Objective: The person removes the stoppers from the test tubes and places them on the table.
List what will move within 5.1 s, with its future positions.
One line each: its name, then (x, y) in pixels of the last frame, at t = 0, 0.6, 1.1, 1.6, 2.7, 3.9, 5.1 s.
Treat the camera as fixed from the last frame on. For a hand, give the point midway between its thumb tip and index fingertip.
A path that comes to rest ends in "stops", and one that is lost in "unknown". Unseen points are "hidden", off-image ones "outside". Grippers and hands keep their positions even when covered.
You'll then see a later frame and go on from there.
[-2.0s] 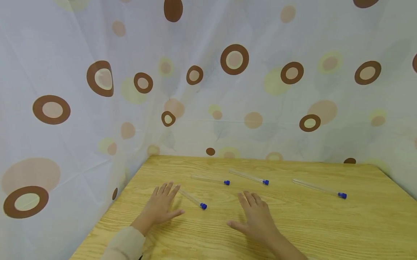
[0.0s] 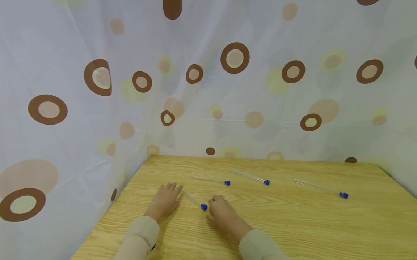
clear test tube: (190, 198) (190, 198) (190, 198) (191, 199) (194, 203) (204, 203) (215, 210)
blue stopper: (204, 207) (204, 207) (203, 207) (204, 207) (211, 207) (223, 206) (235, 212)
left hand: (187, 192) (189, 190) (188, 190) (187, 193) (186, 197) (195, 199) (204, 206)
right hand: (214, 210) (214, 209) (211, 207) (213, 206) (219, 204) (227, 205) (240, 211)

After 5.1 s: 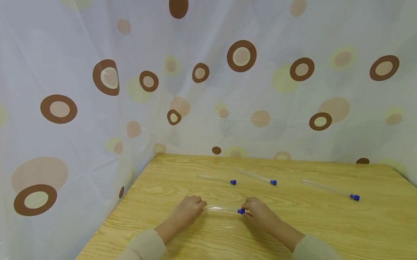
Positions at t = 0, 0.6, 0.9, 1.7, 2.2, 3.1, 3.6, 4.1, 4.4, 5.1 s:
clear test tube: (221, 209) (226, 210) (232, 210) (242, 210) (247, 210) (257, 209) (259, 208) (261, 207) stops
blue stopper: (241, 212) (247, 212) (253, 213) (264, 212) (269, 213) (280, 212) (283, 210) (285, 209) stops
left hand: (209, 205) (214, 205) (219, 206) (229, 206) (233, 206) (243, 205) (245, 204) stops
right hand: (246, 211) (250, 212) (256, 212) (267, 212) (271, 213) (283, 212) (285, 209) stops

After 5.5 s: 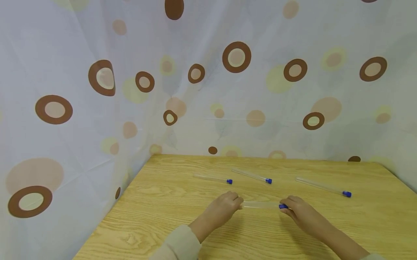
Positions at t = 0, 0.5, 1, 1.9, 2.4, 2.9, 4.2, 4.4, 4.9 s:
clear test tube: (260, 205) (260, 206) (260, 205) (259, 205) (258, 206) (258, 206) (254, 203) (253, 202) (250, 200)
left hand: (245, 202) (245, 203) (246, 203) (244, 200) (243, 201) (245, 201) (241, 199) (240, 198) (237, 196)

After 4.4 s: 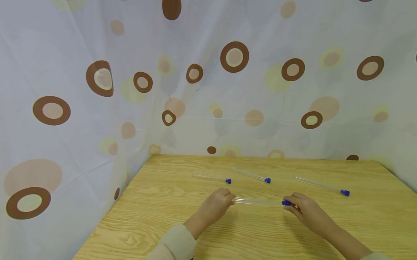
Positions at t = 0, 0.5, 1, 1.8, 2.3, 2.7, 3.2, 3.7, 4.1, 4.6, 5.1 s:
clear test tube: (251, 201) (249, 199) (245, 196) (243, 193) (242, 195) (242, 198) stops
blue stopper: (287, 203) (286, 203) (284, 201) (279, 196) (278, 198) (279, 202) stops
left hand: (239, 197) (236, 196) (233, 193) (232, 191) (230, 194) (228, 195) (228, 197) (229, 198) stops
right hand: (285, 202) (285, 202) (283, 200) (278, 196) (278, 197) (278, 203) stops

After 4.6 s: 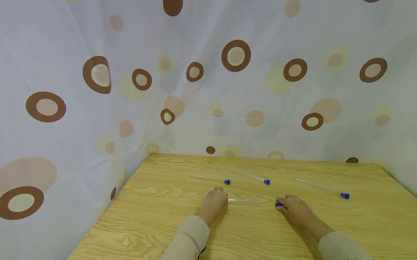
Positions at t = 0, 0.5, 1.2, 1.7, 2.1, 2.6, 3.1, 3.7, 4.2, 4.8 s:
left hand: (225, 202) (226, 201) (226, 201) (226, 201) (225, 199) (224, 199) (223, 199) (220, 197) (218, 196) (218, 193)

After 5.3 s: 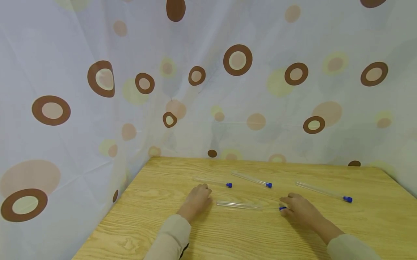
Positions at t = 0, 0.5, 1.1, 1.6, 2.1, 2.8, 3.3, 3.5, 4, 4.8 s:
left hand: (216, 194) (212, 192) (210, 189) (212, 185) (211, 183) (214, 181) (212, 180) (211, 181) (209, 183) (208, 184)
right hand: (282, 203) (270, 197) (255, 191) (244, 187) (239, 187) (231, 184) (231, 183) (232, 184) (232, 185) (235, 190)

